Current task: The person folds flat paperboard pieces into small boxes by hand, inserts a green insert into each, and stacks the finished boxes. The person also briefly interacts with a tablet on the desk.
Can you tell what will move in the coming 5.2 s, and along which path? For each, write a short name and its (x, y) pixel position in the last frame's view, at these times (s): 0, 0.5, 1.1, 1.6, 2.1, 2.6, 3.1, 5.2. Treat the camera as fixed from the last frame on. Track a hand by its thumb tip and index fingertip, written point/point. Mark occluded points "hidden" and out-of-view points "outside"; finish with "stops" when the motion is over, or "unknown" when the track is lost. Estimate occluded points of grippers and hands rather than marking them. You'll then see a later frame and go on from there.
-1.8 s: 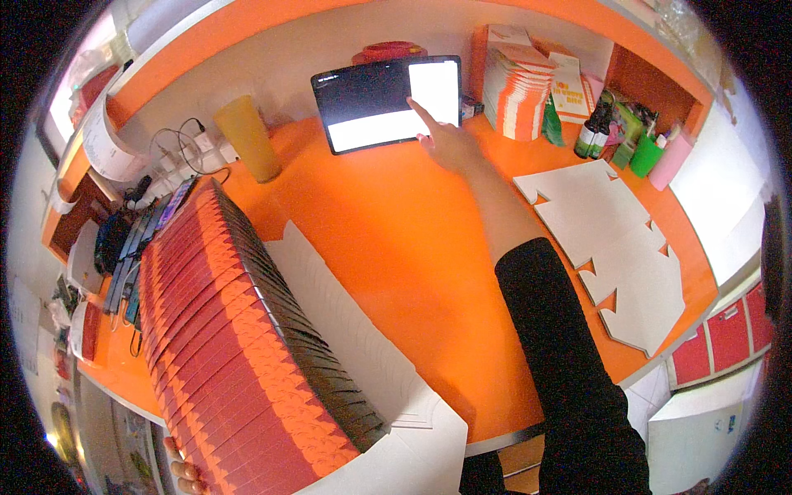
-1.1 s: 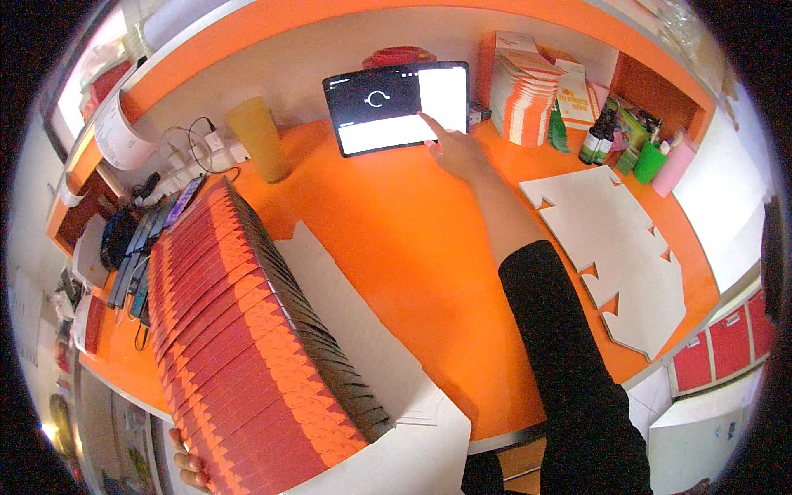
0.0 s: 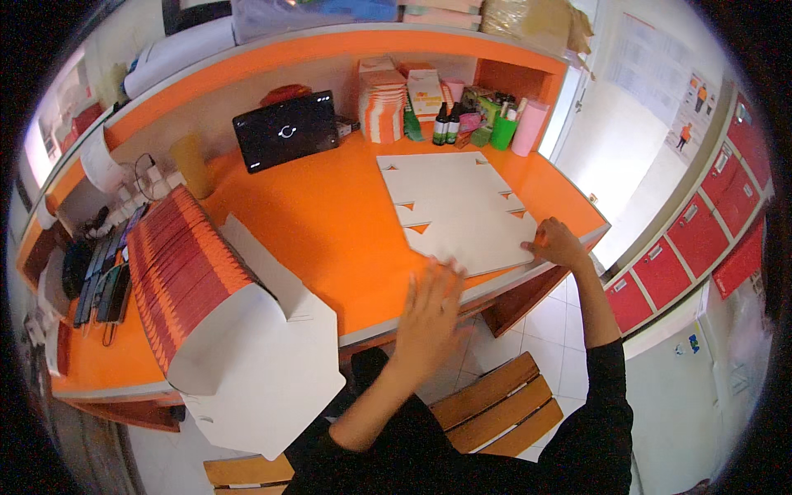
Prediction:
stack of flat paperboard box blanks: (458, 210) (455, 211) (467, 233) (452, 244) (464, 234) (460, 271) (518, 182) (390, 231)
left hand: (473, 327)/(461, 274) (480, 287)/(447, 242) (469, 258)/(437, 245) (453, 261)/(429, 228) (462, 258)/(411, 210) (405, 282)/(388, 267) (409, 237)/(399, 228) (405, 310)/(377, 302)
right hand: (522, 248)/(541, 232) (529, 275)/(514, 228) (542, 243)/(538, 234) (485, 251)/(489, 226) (511, 258)/(519, 225) (542, 267)/(547, 260) (565, 257)/(574, 241) (457, 282)/(462, 279)

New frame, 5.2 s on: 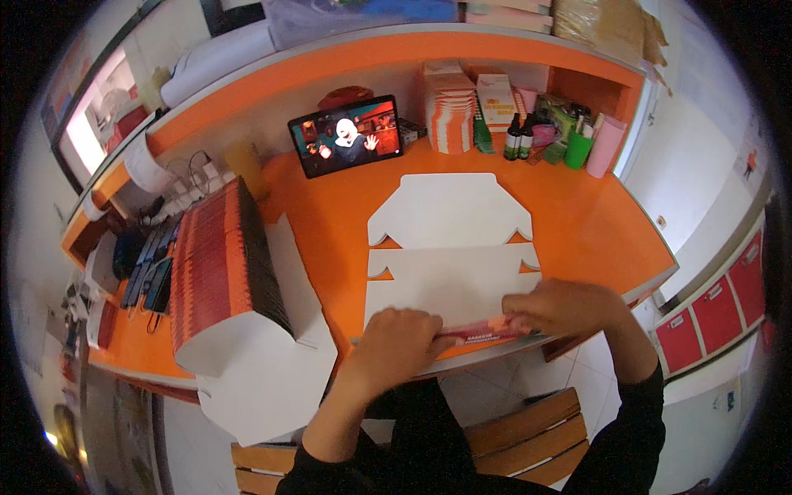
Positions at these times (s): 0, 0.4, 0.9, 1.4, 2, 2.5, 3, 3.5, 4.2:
stack of flat paperboard box blanks: (450, 257) (442, 262) (499, 287) (486, 278) (497, 243) (484, 283) (511, 199) (505, 276) (490, 288)
left hand: (452, 349)/(426, 334) (472, 344)/(436, 325) (489, 345)/(448, 285) (445, 324)/(368, 285) (422, 270)/(363, 242) (403, 293)/(375, 278) (408, 250)/(398, 238) (441, 305)/(434, 294) (451, 324)/(428, 292)
right hand: (513, 327)/(519, 322) (518, 313)/(516, 307) (575, 316)/(577, 289) (569, 292)/(565, 268) (569, 289)/(590, 268) (578, 254)/(595, 233) (610, 261)/(635, 240) (598, 273)/(617, 240) (533, 306)/(529, 302)

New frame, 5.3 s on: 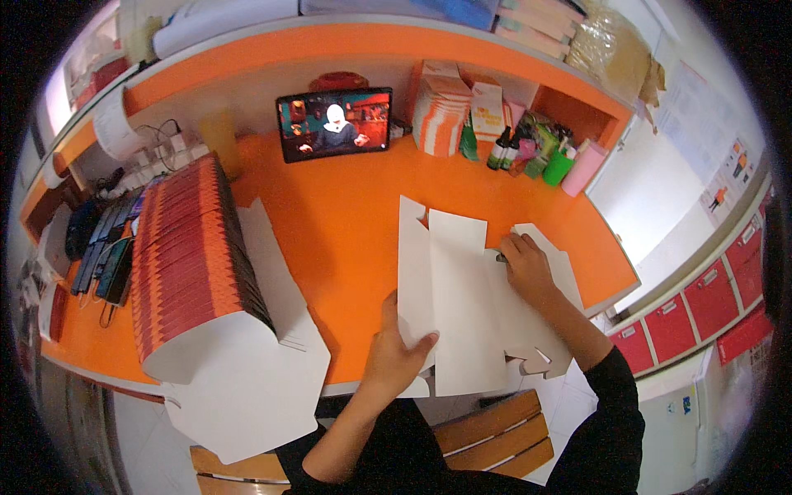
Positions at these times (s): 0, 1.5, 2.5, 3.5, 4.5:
stack of flat paperboard box blanks: (480, 301) (475, 310) (482, 312) (477, 309) (472, 276)
left hand: (437, 336)/(403, 291) (415, 242)/(406, 230) (420, 219)/(413, 217) (409, 299)/(410, 259) (432, 328)/(415, 323)
right hand: (506, 261)/(504, 245) (502, 247)/(503, 230) (466, 272)/(465, 263) (465, 267)/(459, 244) (475, 333)/(467, 332)

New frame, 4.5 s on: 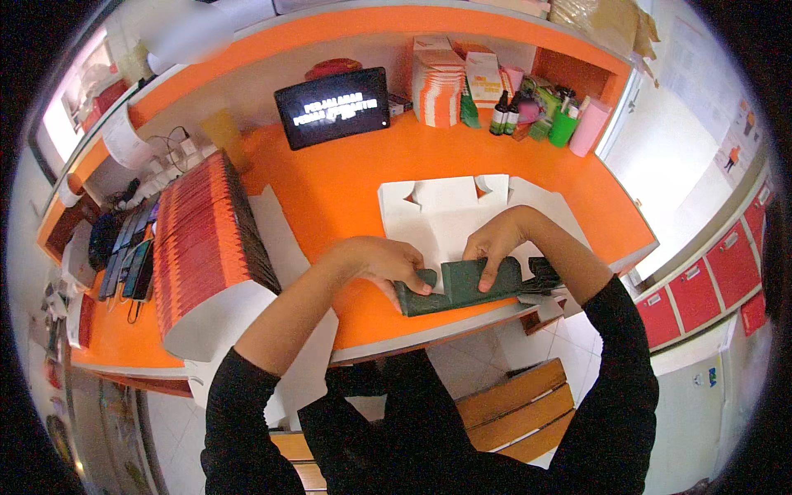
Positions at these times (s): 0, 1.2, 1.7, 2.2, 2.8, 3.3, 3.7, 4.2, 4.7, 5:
stack of flat paperboard box blanks: (476, 238) (440, 294) (431, 288) (434, 267) (430, 265) (449, 291) (469, 315) (483, 300) (512, 307) (512, 307)
red, green and white paperboard box: hidden hidden hidden hidden hidden hidden (487, 225) (498, 210) (505, 188) (491, 173)
left hand: (438, 291)/(424, 289) (472, 315)/(474, 291) outside outside outside (474, 291)/(469, 250) (451, 311)/(415, 249) (484, 293)/(454, 236) (486, 314)/(473, 264) (486, 312)/(473, 276)
right hand: (483, 294)/(477, 295) (497, 319)/(489, 308) (544, 272)/(538, 251) (574, 264)/(550, 239) (543, 277)/(529, 248) (518, 267)/(523, 265) (540, 272)/(538, 267) (565, 251)/(562, 246) (574, 207)/(584, 205) (551, 184)/(553, 181)

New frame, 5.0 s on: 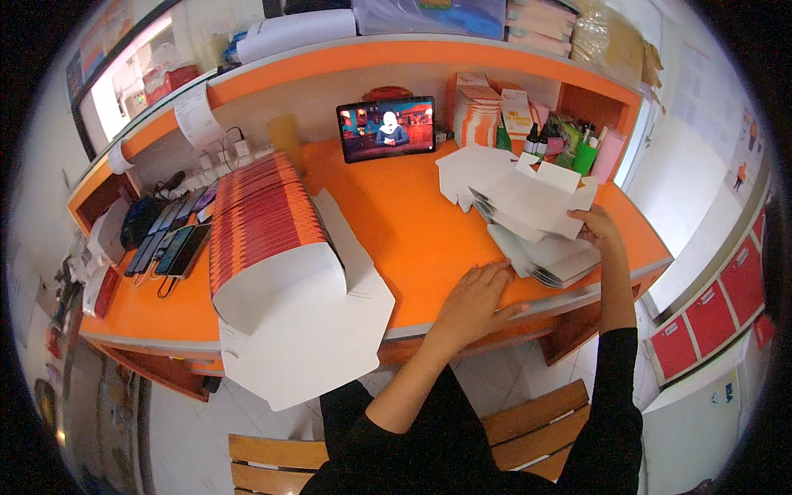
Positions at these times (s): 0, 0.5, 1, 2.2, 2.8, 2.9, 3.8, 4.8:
red, green and white paperboard box: (520, 194) (500, 219) (512, 242) (494, 258) (453, 265) (466, 263) (475, 244) (485, 202)
left hand: (521, 307)/(509, 275) (484, 214)/(490, 196) (492, 232)/(503, 220) (475, 301)/(477, 290) (465, 294)/(460, 285) (467, 303)/(460, 287) outside (415, 323)/(360, 266)
right hand: (572, 202)/(573, 201) (550, 264)/(550, 256) (531, 317)/(528, 298) (539, 244)/(546, 207) (487, 287)/(485, 275) (502, 274)/(501, 259) (514, 278)/(507, 263) (564, 292)/(563, 293)

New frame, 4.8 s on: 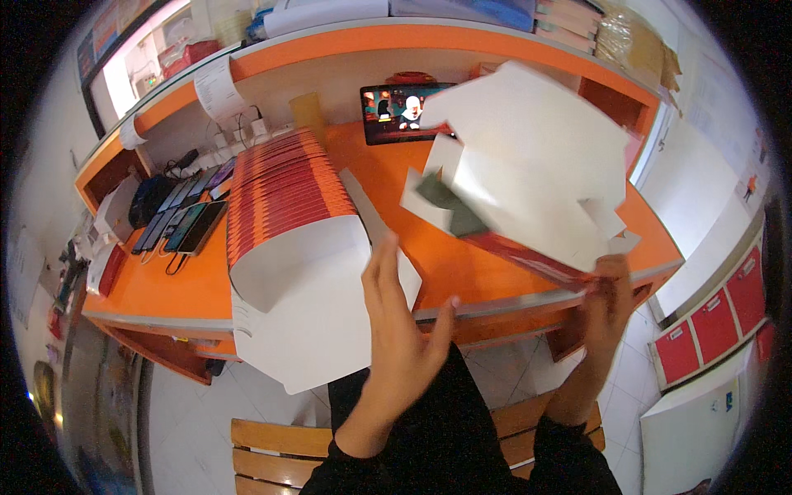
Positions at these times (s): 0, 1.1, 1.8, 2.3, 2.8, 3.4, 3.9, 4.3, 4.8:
red, green and white paperboard box: (520, 186) (503, 243) (486, 254) (487, 270) (512, 280) (527, 270) (407, 324) (319, 311) (319, 305)
left hand: (450, 301)/(400, 238) (502, 287)/(499, 287) (499, 262)/(502, 259) (464, 232)/(473, 204) (488, 254)/(482, 203) (579, 359)/(596, 330) (333, 376)/(278, 337) (277, 316)/(219, 274) (237, 308)/(229, 238)
right hand: (592, 279)/(592, 280) (579, 278)/(579, 256) (526, 321)/(545, 297) (512, 365)/(508, 349) (523, 389)/(543, 356) (578, 321)/(640, 274) (479, 270)/(483, 221) (365, 273)/(377, 214) (375, 281)/(378, 217)

